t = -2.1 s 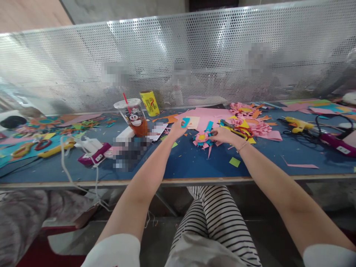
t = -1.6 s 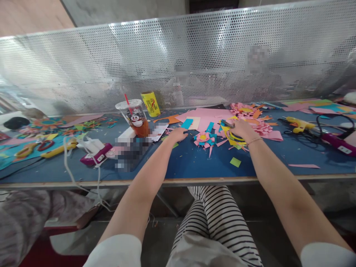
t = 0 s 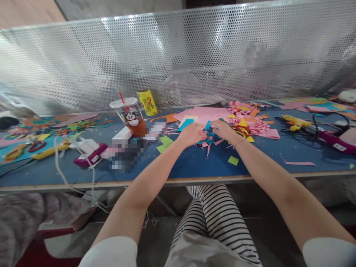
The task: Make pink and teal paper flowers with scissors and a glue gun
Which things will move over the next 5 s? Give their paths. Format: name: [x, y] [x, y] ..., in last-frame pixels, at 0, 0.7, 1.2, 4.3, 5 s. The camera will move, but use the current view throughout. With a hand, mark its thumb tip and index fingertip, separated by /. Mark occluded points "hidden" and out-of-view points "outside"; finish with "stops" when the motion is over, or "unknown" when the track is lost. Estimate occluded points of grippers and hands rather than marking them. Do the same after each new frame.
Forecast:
teal paper strip: [208, 126] [204, 123] [203, 120] [198, 123] [203, 127]
yellow glue gun: [295, 122] [295, 122] [295, 122] [283, 111] [225, 123]
left hand: [205, 134]/[204, 130] [198, 131]/[199, 130] [201, 129]/[198, 125] [199, 125]/[194, 124] [202, 127]/[197, 128]
right hand: [213, 128]/[207, 126] [211, 126]/[207, 122] [207, 126]/[208, 122] [283, 121]/[290, 117] [225, 129]/[229, 123]

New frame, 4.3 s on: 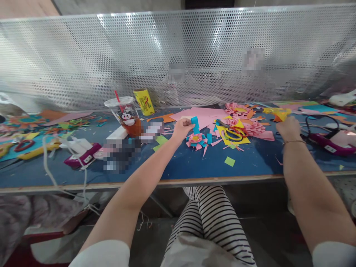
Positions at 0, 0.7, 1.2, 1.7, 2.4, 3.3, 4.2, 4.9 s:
yellow glue gun: [278, 113] [222, 124] [221, 123] [224, 121] [236, 128] stops
left hand: [196, 126]/[192, 125] [199, 128]/[194, 129] [199, 127]/[194, 128] [199, 127]/[193, 127] [203, 130]/[196, 130] [199, 129]/[197, 126] [199, 128]/[198, 124] [201, 126]/[197, 124]
right hand: [278, 123]/[285, 119] [222, 130]/[226, 124] [223, 130]/[226, 126] [223, 128]/[230, 121] [200, 126]/[203, 128] [200, 129]/[203, 130] [201, 126]/[206, 127] [203, 130]/[205, 125]

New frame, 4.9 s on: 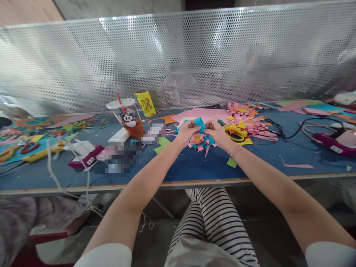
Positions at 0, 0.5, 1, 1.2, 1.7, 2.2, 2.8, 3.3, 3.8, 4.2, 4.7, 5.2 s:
teal paper strip: [200, 125] [197, 123] [195, 124] [195, 123] [194, 124] [194, 123] [195, 123] [203, 129] [200, 127] [206, 132] [206, 130] [216, 123]
yellow glue gun: [238, 128] [238, 128] [230, 117] [227, 113] [218, 117] [220, 116] [238, 113] [248, 126] [245, 125] [250, 126] stops
left hand: [203, 127]/[198, 125] [199, 126]/[196, 124] [197, 127]/[195, 125] [197, 127]/[193, 126] [196, 126]/[192, 127] [196, 127]/[192, 127] [197, 126]/[192, 126] [203, 131]/[200, 131] [200, 130]/[197, 130] [204, 134]/[203, 134] [201, 131]/[201, 131] [199, 144]/[201, 133]
right hand: [204, 131]/[206, 126] [220, 123]/[224, 120] unknown

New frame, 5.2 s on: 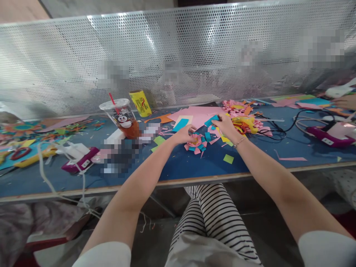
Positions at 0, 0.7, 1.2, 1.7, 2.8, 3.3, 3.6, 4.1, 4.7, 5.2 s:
pink and teal paper flower: [195, 142] [199, 147] [197, 149] [196, 142] [196, 125] [197, 124] [196, 124] [196, 124] [196, 122] [195, 120]
teal paper strip: [212, 121] [213, 119] [214, 119] [215, 118] hidden hidden hidden hidden hidden [192, 116]
left hand: [195, 142]/[197, 131] [197, 141]/[199, 132] [199, 142]/[201, 136] [194, 139]/[198, 130] [194, 124]/[189, 121] [196, 125]/[189, 121] [195, 124]/[189, 121] [193, 124]/[188, 120] [192, 124]/[187, 121] [193, 123]/[182, 113]
right hand: [212, 122]/[213, 121] [213, 119]/[215, 118] [214, 119]/[216, 119] [216, 119]/[219, 114] [204, 126]/[203, 122] [205, 126]/[203, 122] [205, 127]/[203, 122] [207, 128]/[203, 120] [204, 127]/[201, 116] [206, 128]/[198, 122]

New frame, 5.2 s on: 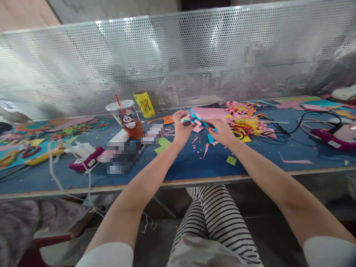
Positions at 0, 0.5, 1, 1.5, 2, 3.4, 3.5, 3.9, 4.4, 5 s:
pink and teal paper flower: [198, 122] [199, 121] [198, 121] [198, 122] [199, 123] [203, 128] [204, 128] [202, 127] [198, 133] [192, 144]
teal paper strip: [211, 138] [211, 138] [211, 138] [211, 138] [211, 138] [211, 138] [211, 138] [211, 138] [211, 138] [208, 126]
left hand: [196, 125]/[185, 114] [197, 127]/[191, 121] [197, 122]/[194, 120] [197, 122]/[192, 120] [195, 122]/[191, 122] [200, 127]/[197, 128] [199, 127]/[197, 128] [198, 125]/[197, 126] [196, 128]/[192, 129] [203, 131]/[201, 129]
right hand: [209, 129]/[202, 123] [207, 131]/[200, 125] [206, 133]/[197, 126] [205, 134]/[194, 130] [208, 131]/[197, 119] [213, 117]/[212, 117] [211, 119]/[210, 118] [211, 120]/[212, 119] [209, 130]/[212, 132] [206, 132]/[207, 120]

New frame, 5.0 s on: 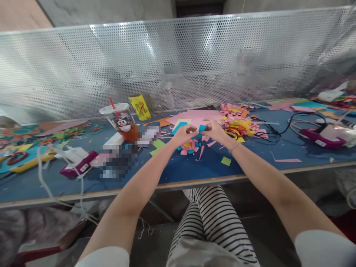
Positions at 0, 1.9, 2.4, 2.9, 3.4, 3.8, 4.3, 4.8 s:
yellow glue gun: [241, 126] [242, 112] [210, 118] [208, 119] [212, 117] [219, 118] [227, 129] [227, 129]
teal paper strip: [202, 128] [189, 126] [188, 125] [188, 125] [188, 125] [190, 126] [192, 126] [195, 128]
left hand: [198, 133]/[197, 131] [190, 126]/[185, 128] [189, 126]/[184, 127] [189, 126]/[184, 127] [190, 126]/[185, 127] [191, 126]/[186, 128] [192, 127]/[188, 128] [196, 129]/[193, 130]
right hand: [202, 133]/[202, 123] [237, 119]/[247, 113] [214, 125]/[216, 118] [214, 125]/[216, 120] [217, 123]/[219, 117] [217, 125]/[224, 119] [214, 127]/[215, 120] [200, 132]/[200, 132]

